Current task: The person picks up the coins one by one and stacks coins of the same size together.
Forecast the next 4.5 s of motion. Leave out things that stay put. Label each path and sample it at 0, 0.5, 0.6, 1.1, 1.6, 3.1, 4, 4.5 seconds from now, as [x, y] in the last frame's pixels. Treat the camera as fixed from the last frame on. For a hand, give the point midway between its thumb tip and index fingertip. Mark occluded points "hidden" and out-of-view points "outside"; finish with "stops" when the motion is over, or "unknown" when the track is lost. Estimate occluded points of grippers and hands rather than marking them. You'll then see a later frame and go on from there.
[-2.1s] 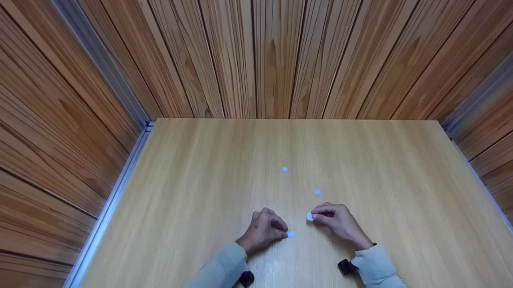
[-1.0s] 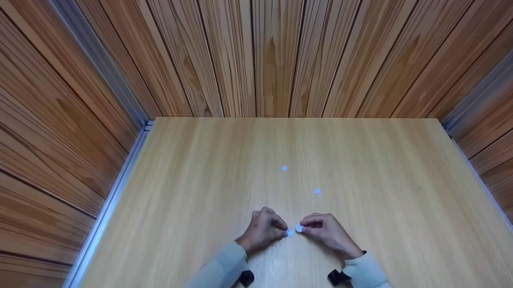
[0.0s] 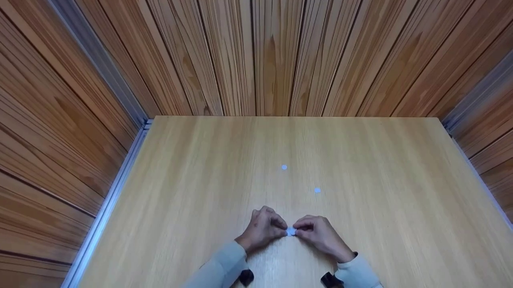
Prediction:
right hand: [297, 230] [295, 231] [295, 232] [294, 232] [294, 232] [294, 232] [298, 216] [301, 202]

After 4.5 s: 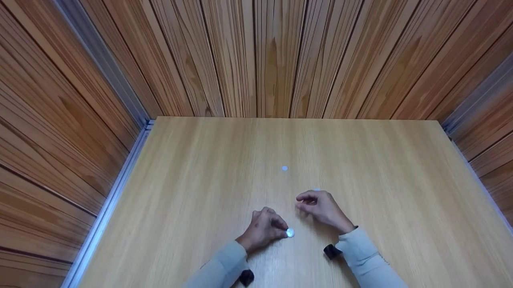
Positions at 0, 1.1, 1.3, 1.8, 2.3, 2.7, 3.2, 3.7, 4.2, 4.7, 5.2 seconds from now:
small silver coin: [285, 168] [285, 168] [285, 168] [285, 168] [285, 168] [284, 169] [284, 168] [282, 171] [286, 172] [292, 173] [301, 176]
right hand: [301, 203] [298, 174] [297, 172] [292, 170] [288, 169] [287, 169] [287, 169] [287, 170] [291, 171] [298, 173] [307, 176]

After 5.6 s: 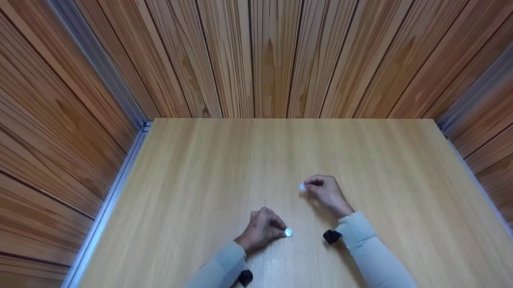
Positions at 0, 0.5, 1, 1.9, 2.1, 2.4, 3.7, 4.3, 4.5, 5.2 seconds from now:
small silver coin: [302, 187] [310, 195] [318, 204] [317, 226] [315, 229] [313, 233] stops
left hand: [291, 231] [291, 231] [291, 232] [292, 231] [292, 231] [293, 230] [296, 230] [312, 232] stops
right hand: [309, 185] [317, 194] [325, 202] [322, 225] [321, 227] [318, 231] stops

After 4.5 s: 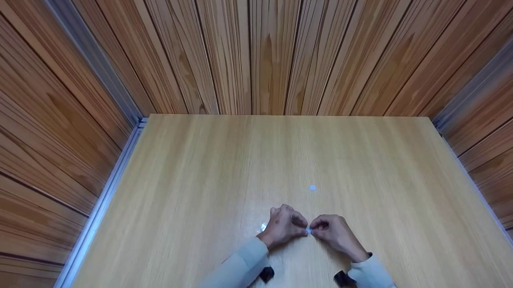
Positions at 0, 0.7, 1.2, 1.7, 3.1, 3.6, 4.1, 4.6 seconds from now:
small silver coin: [313, 187] [313, 187] [313, 187] [313, 187] [313, 188] [315, 191] [319, 195] [322, 201]
right hand: [314, 231] [315, 230] [323, 213] [321, 193] [318, 188] [322, 189] [326, 194] [328, 200]

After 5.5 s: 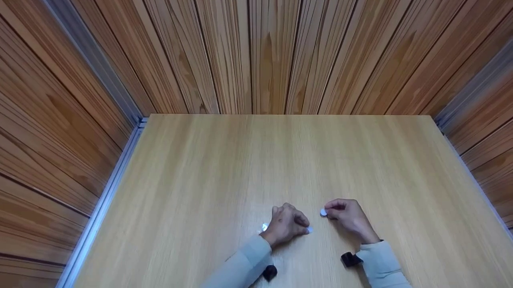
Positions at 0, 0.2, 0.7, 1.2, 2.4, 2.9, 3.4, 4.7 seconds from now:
small silver coin: [324, 212] [324, 216] [322, 223] [317, 228] [310, 230] stops
right hand: [330, 211] [330, 214] [327, 221] [323, 225] [316, 226] [316, 224] [318, 228] [317, 229]

